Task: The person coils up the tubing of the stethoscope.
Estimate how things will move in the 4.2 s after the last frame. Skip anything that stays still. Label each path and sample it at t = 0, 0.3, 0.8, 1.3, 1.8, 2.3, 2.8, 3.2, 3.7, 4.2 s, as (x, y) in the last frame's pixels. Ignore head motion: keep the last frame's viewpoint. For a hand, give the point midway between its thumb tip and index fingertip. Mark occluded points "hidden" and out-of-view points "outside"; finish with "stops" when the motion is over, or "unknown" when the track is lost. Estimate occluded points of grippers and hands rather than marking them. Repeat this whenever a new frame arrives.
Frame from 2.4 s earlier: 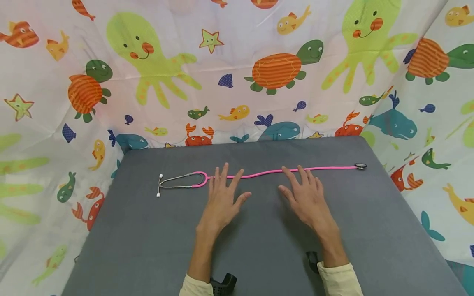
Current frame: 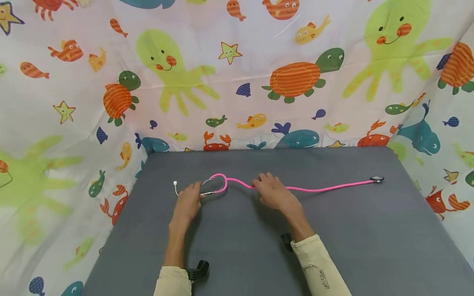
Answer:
pink stethoscope: (267, 188) (261, 191) (246, 194) (242, 197) (240, 196) (241, 197) (241, 192) (241, 183) (236, 181) (243, 187)
left hand: (204, 192) (210, 189) (218, 193) (233, 198) (233, 193) (236, 198) (233, 194) (231, 188) (224, 185) (234, 186)
right hand: (258, 192) (255, 197) (239, 205) (236, 196) (236, 197) (239, 188) (258, 185) (276, 186) (274, 204) (260, 218)

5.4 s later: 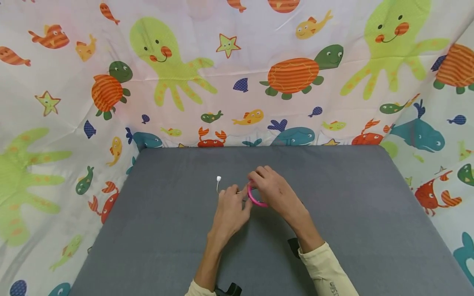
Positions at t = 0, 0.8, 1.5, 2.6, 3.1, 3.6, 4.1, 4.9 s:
pink stethoscope: (255, 196) (253, 195) (247, 185) (241, 181) (246, 179) (247, 180) (253, 181) (255, 185)
left hand: (251, 192) (249, 191) (238, 183) (233, 181) (238, 179) (240, 179) (244, 180) (249, 183)
right hand: (251, 184) (256, 182) (274, 183) (255, 202) (245, 206) (246, 199) (250, 189) (261, 181)

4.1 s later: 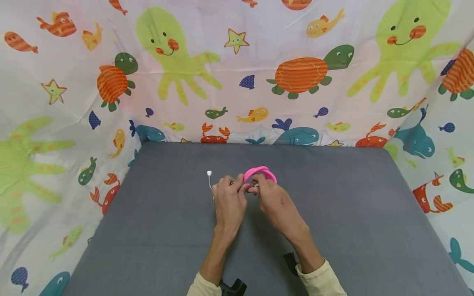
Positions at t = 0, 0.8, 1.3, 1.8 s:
pink stethoscope: (256, 180) (258, 184) (261, 187) (264, 188)
left hand: (248, 179) (253, 182) (257, 184) (256, 188)
right hand: (253, 188) (264, 180) (267, 182) (269, 181)

